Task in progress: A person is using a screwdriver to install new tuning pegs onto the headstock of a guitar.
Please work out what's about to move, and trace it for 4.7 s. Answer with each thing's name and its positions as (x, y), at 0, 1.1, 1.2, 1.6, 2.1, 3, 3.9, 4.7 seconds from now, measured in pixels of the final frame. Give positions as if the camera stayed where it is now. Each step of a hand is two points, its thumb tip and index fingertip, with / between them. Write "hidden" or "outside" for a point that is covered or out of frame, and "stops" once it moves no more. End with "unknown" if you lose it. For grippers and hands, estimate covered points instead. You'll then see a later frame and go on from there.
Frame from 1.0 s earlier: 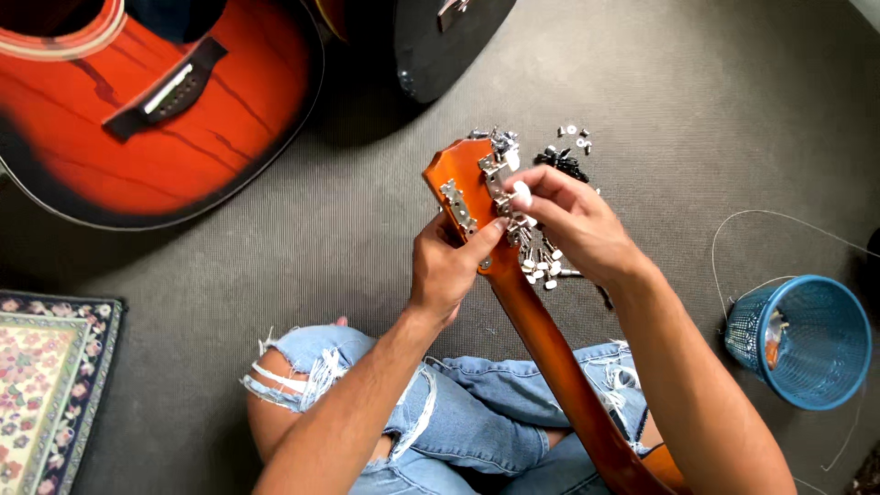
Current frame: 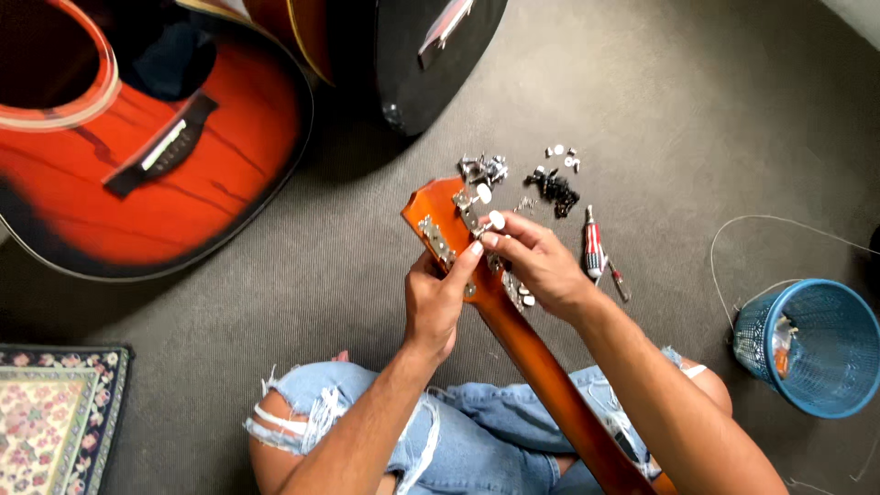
orange acoustic guitar: (543, 374) (552, 374) (543, 371) (543, 379) (575, 408) (562, 393) (555, 385) (560, 391)
tuning peg strip with white knobs: (477, 227) (489, 238) (479, 241) (467, 242) (474, 239) (467, 236) (475, 233) (482, 236)
small mounting screw: hidden hidden hidden hidden hidden hidden (509, 233) (480, 240)
left hand: (484, 241)/(477, 241) (490, 252)/(486, 243) (478, 251)/(475, 248) (473, 249)/(471, 248) (490, 247)/(472, 246) (483, 239)/(461, 232) (464, 234)/(465, 257) (475, 226)/(471, 256)
right hand: (487, 239)/(473, 225) (522, 375)/(539, 355) (514, 373)/(531, 349) (506, 369)/(535, 358) (587, 241)/(583, 230) (520, 240)/(516, 239) (510, 238)/(516, 237) (487, 247)/(490, 242)

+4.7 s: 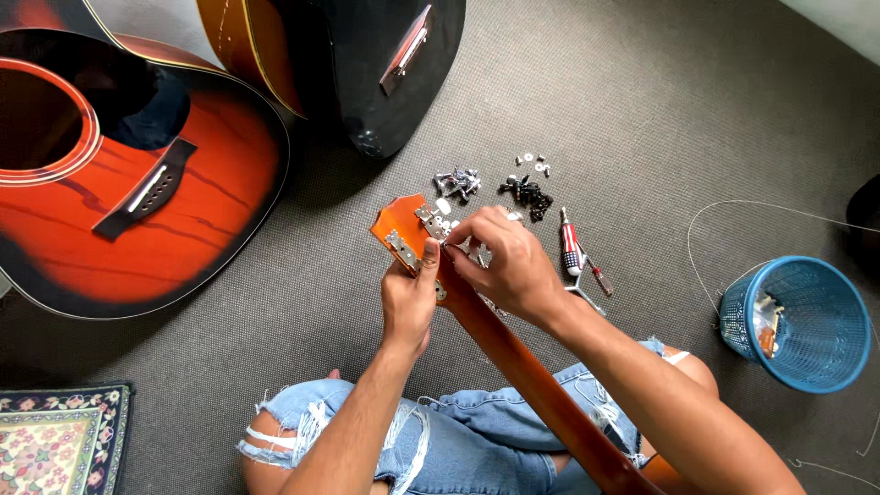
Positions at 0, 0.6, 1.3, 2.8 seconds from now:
orange acoustic guitar: (529, 378) (530, 378) (545, 387) (535, 382)
flag-patterned screwdriver: (569, 245) (569, 245) (569, 245) (516, 230)
left hand: (435, 230)/(437, 259) (435, 231)/(438, 256) (452, 231)/(444, 239) (457, 252)/(449, 245)
right hand: (452, 250)/(454, 244) (453, 253)/(453, 245) (574, 225)/(580, 211) (522, 242)/(534, 196)

